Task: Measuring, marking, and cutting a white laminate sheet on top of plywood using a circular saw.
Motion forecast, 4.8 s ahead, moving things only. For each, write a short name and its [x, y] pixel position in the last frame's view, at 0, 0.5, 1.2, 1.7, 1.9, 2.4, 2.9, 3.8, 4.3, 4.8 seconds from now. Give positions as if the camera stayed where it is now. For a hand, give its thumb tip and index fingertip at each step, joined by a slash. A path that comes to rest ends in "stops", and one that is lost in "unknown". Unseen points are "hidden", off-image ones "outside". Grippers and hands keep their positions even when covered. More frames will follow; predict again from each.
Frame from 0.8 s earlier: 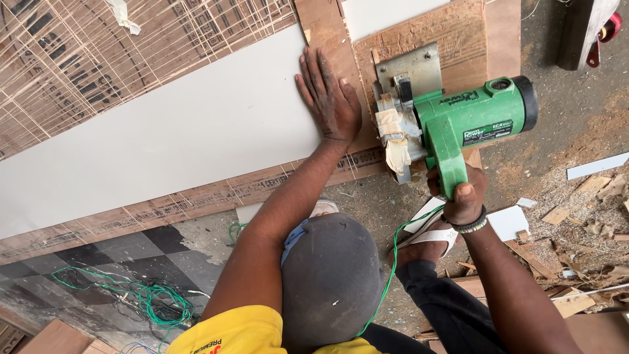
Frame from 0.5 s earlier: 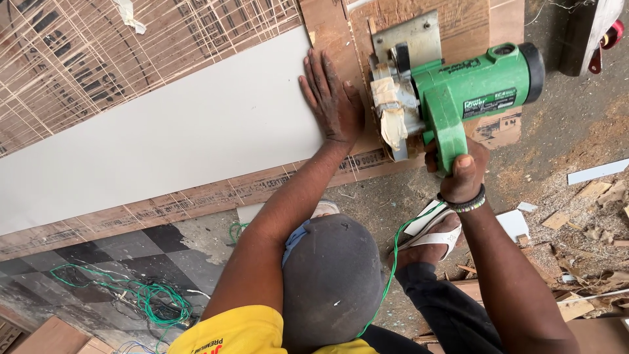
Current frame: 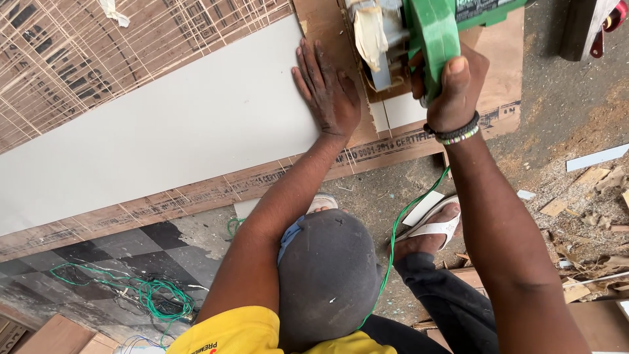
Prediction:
green circular saw: [423, 34] [399, 18] [553, 139] [463, 119] [468, 92] [462, 120] [434, 120] [148, 285] [186, 264] [194, 269]
short plywood guide strip: [332, 49] [333, 55] [301, 86] [257, 171] [260, 164] stops
green power cord: [393, 241] [393, 241] [393, 241] [393, 241] [393, 241] [393, 241] [393, 241] [206, 311] [204, 291] outside
left hand: [341, 73]/[314, 43] [339, 74]/[312, 43] [303, 128]/[280, 89] [266, 197]/[238, 177] [296, 208]/[294, 183] [456, 224]/[446, 163] [432, 177]/[418, 159] [142, 292]/[148, 289] [183, 265]/[189, 259] [210, 254]/[232, 239]
right hand: [461, 66]/[414, 64] outside outside/[598, 176] [564, 168]/[539, 159] [540, 156]/[524, 158] [460, 159]/[460, 138] [409, 146]/[394, 127] [244, 286]/[240, 275] [203, 283]/[200, 274] outside

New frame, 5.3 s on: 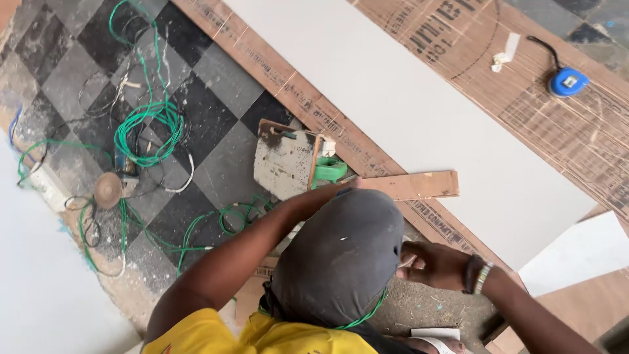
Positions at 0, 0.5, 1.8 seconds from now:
short plywood guide strip: [405, 186] [430, 184] [412, 202]
long white laminate sheet: [398, 108] [398, 108] [369, 81]
green power cord: [371, 313] [394, 308] [338, 186]
left hand: [358, 179]/[362, 198] [454, 211]/[455, 179] [419, 215]/[408, 189]
right hand: [398, 267]/[395, 247] [408, 312]/[396, 290] [555, 212]/[555, 225]

